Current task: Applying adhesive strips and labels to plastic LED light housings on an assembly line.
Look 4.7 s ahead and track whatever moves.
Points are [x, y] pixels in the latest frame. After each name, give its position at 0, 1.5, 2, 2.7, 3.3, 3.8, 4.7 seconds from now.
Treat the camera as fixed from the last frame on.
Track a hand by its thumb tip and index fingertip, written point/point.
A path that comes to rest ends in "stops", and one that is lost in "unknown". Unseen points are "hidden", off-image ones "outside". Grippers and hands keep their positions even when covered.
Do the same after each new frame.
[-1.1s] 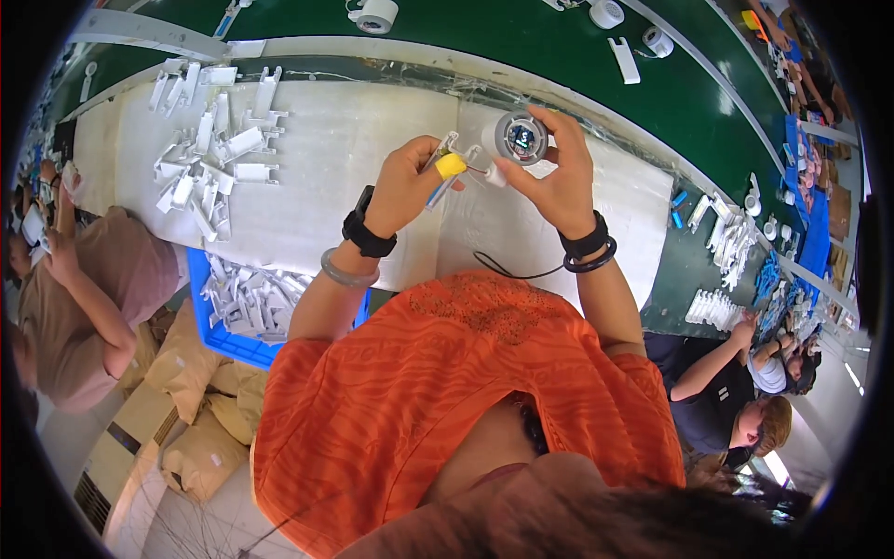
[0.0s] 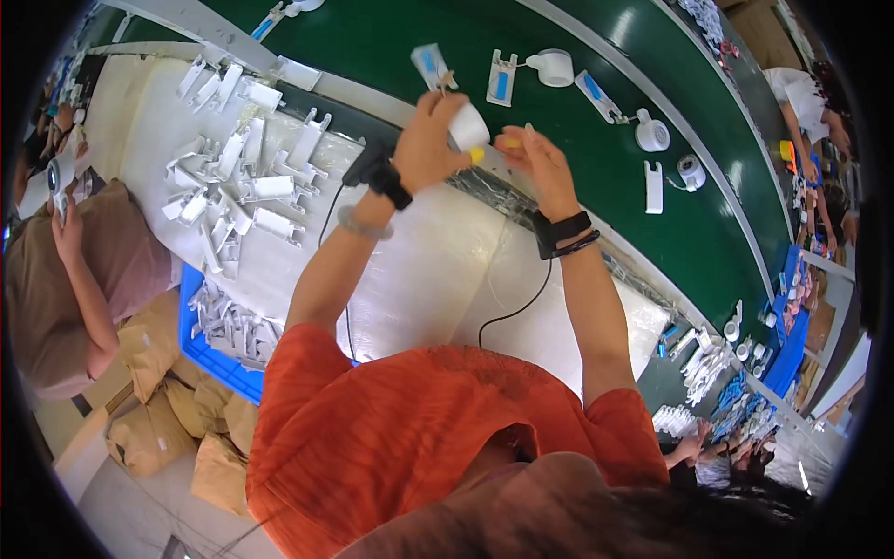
white light housing with wired battery handle: [454, 103] [513, 458] [542, 433] [539, 431] [538, 418] [526, 191] [428, 64]
white light housing with wired battery handle: [627, 117] [627, 117] [627, 117] [627, 117] [627, 117] [627, 117] [550, 198]
left hand: [471, 154]/[464, 101] [504, 359]/[541, 343] [528, 366]/[547, 340] [525, 384]/[538, 358] [529, 364]/[543, 347] [523, 150]/[526, 132] [523, 221]/[528, 156]
right hand: [527, 131]/[512, 128] [549, 374]/[559, 374] [545, 370]/[555, 369] [540, 367]/[550, 373] [538, 365]/[547, 370] [572, 192]/[579, 173] [547, 204]/[547, 213]

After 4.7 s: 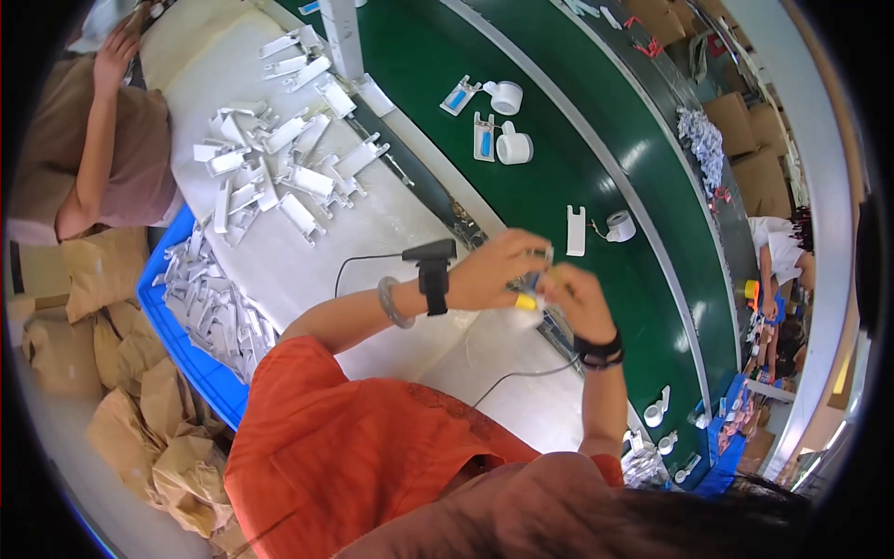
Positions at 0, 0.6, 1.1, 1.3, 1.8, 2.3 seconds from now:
white light housing with wired battery handle: [531, 289] [472, 464] [505, 480] [516, 475] [533, 450] [525, 448]
left hand: [522, 290]/[547, 239] [484, 393]/[497, 383] [493, 381]/[508, 374] [491, 388]/[507, 380] [489, 406]/[516, 383] [498, 406]/[514, 384]
right hand: [547, 281]/[543, 290] [502, 433]/[507, 428] [520, 407]/[536, 403] [511, 409]/[524, 403] [508, 404]/[520, 405] [508, 402]/[518, 401]

